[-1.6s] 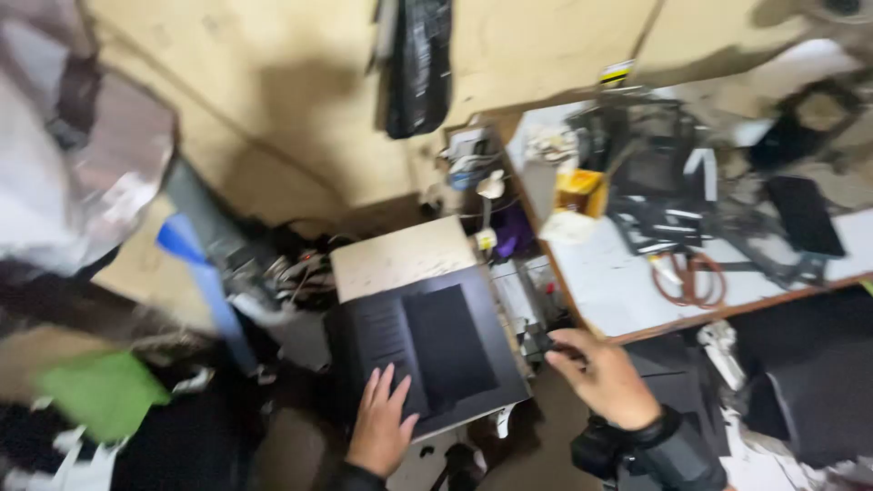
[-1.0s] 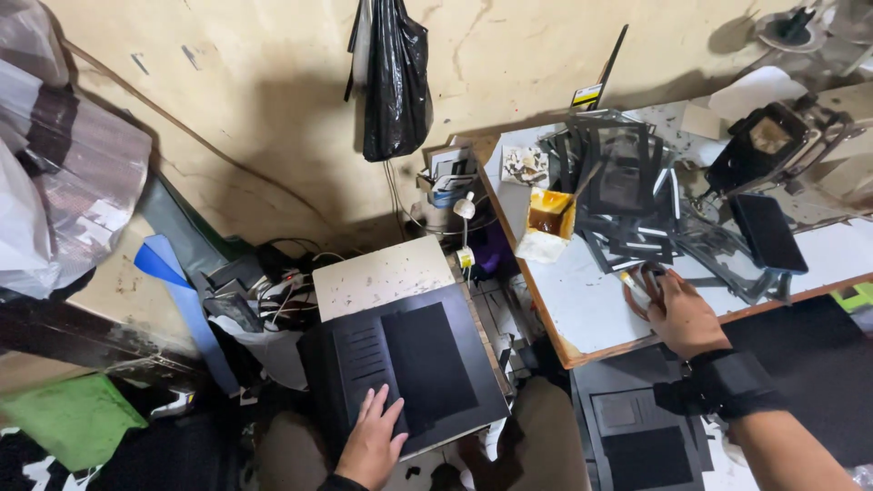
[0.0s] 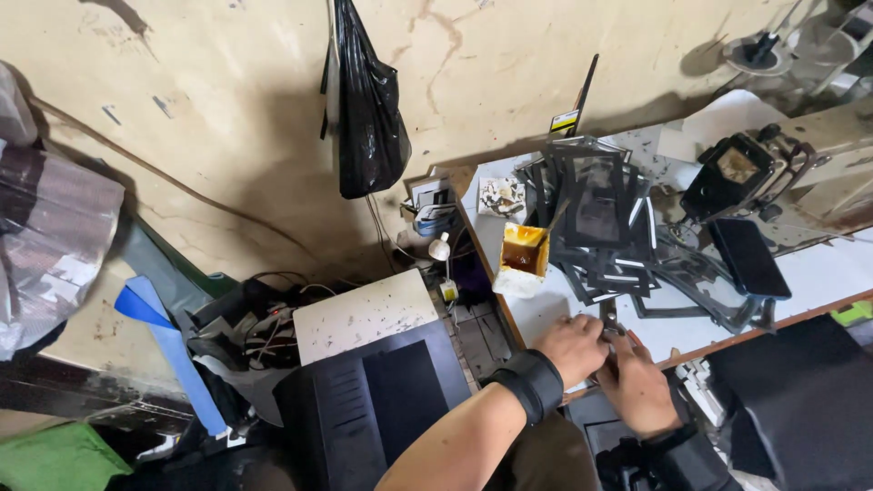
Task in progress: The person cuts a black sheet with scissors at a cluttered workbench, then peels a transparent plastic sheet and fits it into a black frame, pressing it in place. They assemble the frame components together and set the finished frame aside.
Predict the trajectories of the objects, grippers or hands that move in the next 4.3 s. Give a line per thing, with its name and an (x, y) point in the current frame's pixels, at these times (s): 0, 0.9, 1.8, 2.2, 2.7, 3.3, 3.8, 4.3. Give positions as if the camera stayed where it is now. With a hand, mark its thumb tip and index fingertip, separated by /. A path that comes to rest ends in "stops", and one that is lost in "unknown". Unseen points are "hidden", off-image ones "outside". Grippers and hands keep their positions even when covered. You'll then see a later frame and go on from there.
scissors with red-brown handles: (610, 330) (600, 425) (462, 485) (462, 488) (459, 490) (475, 486) (492, 478) (474, 487)
left hand: (591, 353)/(598, 343) (456, 374)/(448, 371) (412, 466)/(405, 471) (409, 467)/(405, 475) (407, 470)/(403, 479) (423, 485)/(414, 470) (425, 457)/(425, 462) (424, 453)/(419, 456)
right hand: (597, 363)/(605, 332) (607, 474)/(619, 430) outside/(475, 475) outside/(475, 477) outside/(472, 478) outside/(490, 478) outside/(506, 468) outside/(487, 476)

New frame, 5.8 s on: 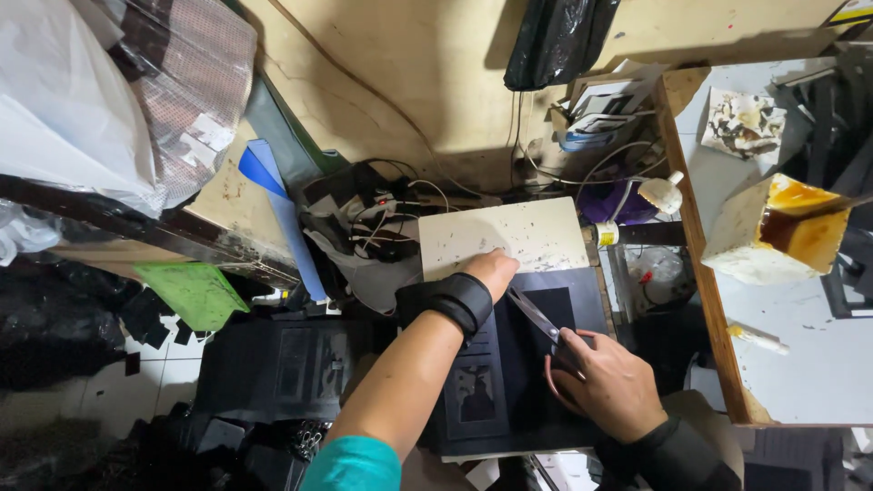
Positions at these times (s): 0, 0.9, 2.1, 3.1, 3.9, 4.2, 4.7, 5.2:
scissors with red-brown handles: (559, 341) (580, 346) (564, 346) (719, 410) (819, 318) (856, 334) (846, 337) (846, 337)
black sheet with card slots: (507, 361) (509, 362) (513, 359) (521, 356) (505, 346) (490, 344) (489, 354) (493, 354)
left hand: (495, 273)/(503, 276) (512, 281)/(518, 287) (524, 279)/(512, 288) (470, 308)/(457, 303) (449, 343)/(432, 342) (429, 338)/(409, 339) (448, 348)/(428, 318) (523, 344)/(506, 348)
right hand: (554, 366)/(564, 341) (576, 377)/(583, 339) (556, 365)/(566, 335) (714, 440)/(723, 396) (803, 351)/(827, 311) (798, 384)/(814, 348) (557, 374)/(558, 350) (523, 410)/(517, 378)

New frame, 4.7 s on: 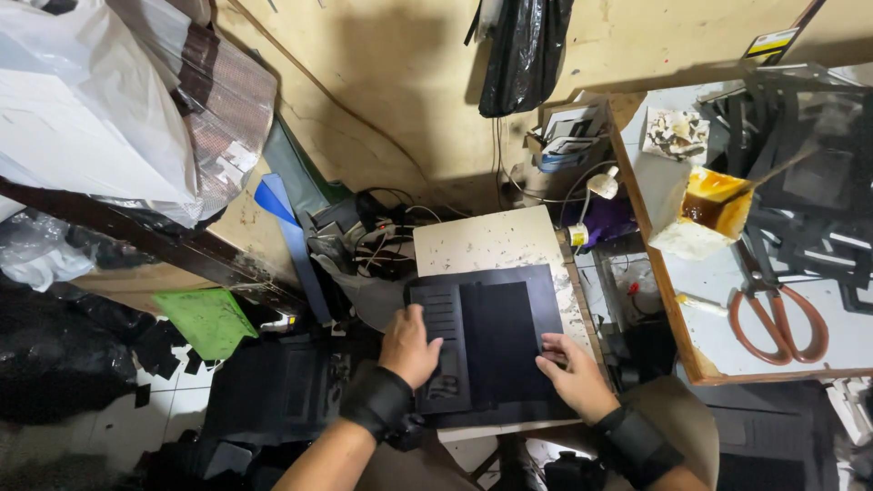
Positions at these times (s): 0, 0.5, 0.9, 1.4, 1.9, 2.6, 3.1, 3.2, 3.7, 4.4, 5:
small white glue applicator stick: (701, 304) (701, 304) (701, 304) (723, 264) (721, 246) (719, 223) (544, 292) (539, 288) (531, 280) (537, 317) (540, 372)
left hand: (440, 341)/(421, 314) (509, 338)/(494, 342) (500, 339)/(492, 342) (499, 337)/(485, 342) (499, 336)/(485, 342) (500, 335)/(489, 341) (504, 337)/(496, 341) stops
right hand: (539, 359)/(540, 339) (508, 389)/(502, 362) (696, 325)/(700, 301) (739, 281)/(729, 260) (730, 210)/(706, 202) (737, 213)/(730, 215) (549, 287)/(546, 288) (545, 283)/(543, 284) (535, 275)/(536, 278) (541, 315)/(544, 318) (551, 375)/(548, 378)

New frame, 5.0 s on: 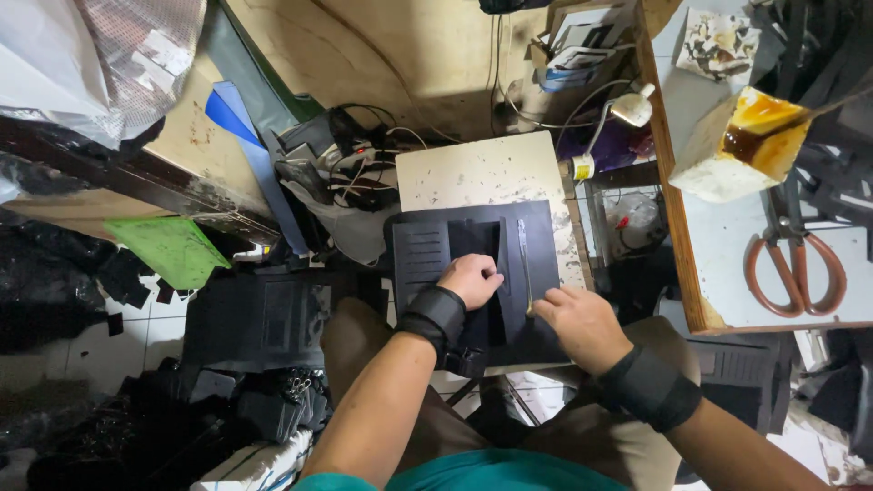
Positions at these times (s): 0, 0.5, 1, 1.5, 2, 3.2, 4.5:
black sheet with card slots: (477, 286) (475, 282) (477, 285) (475, 288) (474, 286) (471, 282) (486, 257)
small white glue applicator stick: (535, 311) (538, 343) (583, 315) (579, 316) (583, 317) (698, 248) (714, 252)
left hand: (501, 276)/(494, 279) (502, 273)/(495, 278) (508, 291)/(507, 235) (525, 311)/(514, 228) (527, 340)/(511, 251) (418, 267)/(381, 246) (466, 211)/(512, 204)
right hand: (547, 313)/(544, 316) (538, 362)/(545, 342) (589, 316)/(587, 311) (586, 315)/(584, 310) (590, 319)/(591, 317) (720, 260)/(721, 243) (576, 303)/(580, 273)

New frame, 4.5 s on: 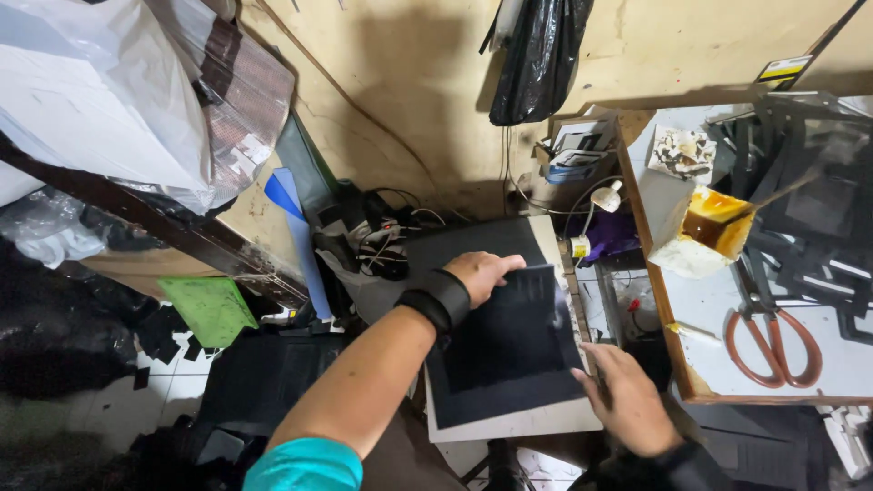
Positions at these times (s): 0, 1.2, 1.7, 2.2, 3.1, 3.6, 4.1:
black frame with transparent sheet: hidden hidden hidden hidden (804, 180) outside outside
left hand: (478, 283)/(519, 280) (480, 311)/(472, 296) (488, 352)/(486, 327) (487, 358)/(481, 350) (498, 341)/(487, 343) (513, 335)/(505, 335) (524, 351)/(515, 350)
right hand: (576, 375)/(581, 346) (566, 391)/(570, 366) (561, 358)/(558, 335) (608, 371)/(613, 347) (793, 251)/(787, 249) outside outside

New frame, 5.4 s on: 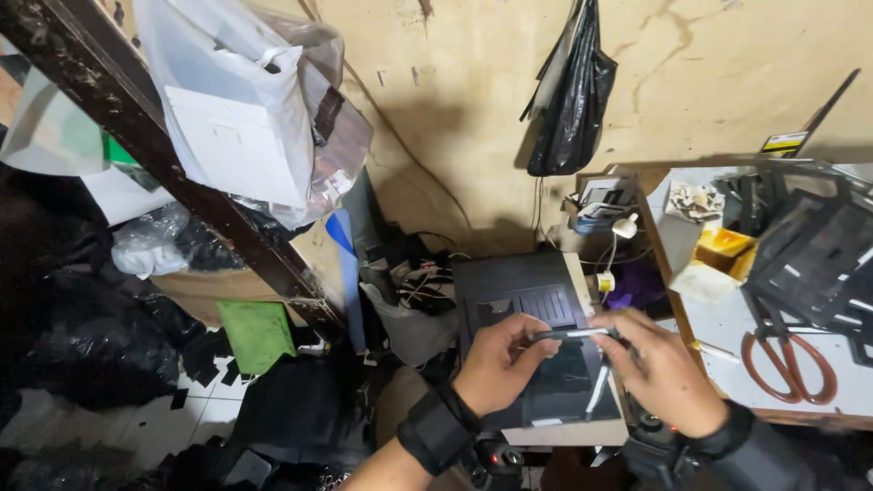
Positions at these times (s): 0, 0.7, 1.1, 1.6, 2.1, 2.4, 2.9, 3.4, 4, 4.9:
black frame with transparent sheet: (570, 371) (540, 362) (539, 364) (544, 379) (542, 386) (542, 385) (535, 379) (539, 383) (549, 383) (552, 386)
left hand: (555, 342)/(550, 347) (536, 352)/(537, 347) (534, 345)/(527, 346) (538, 348)/(539, 345) (533, 351)/(532, 348) (534, 352)/(533, 350) (534, 354)/(532, 352) (534, 354)/(528, 355) (528, 352)/(523, 350) (549, 347)/(547, 342)
right hand: (602, 346)/(589, 325) (556, 352)/(551, 337) (555, 347)/(553, 341) (552, 358)/(547, 336) (550, 361)/(546, 339) (550, 359)/(544, 342) (553, 354)/(548, 341) (551, 356)/(552, 351) (571, 346)/(573, 314) (560, 356)/(551, 346)

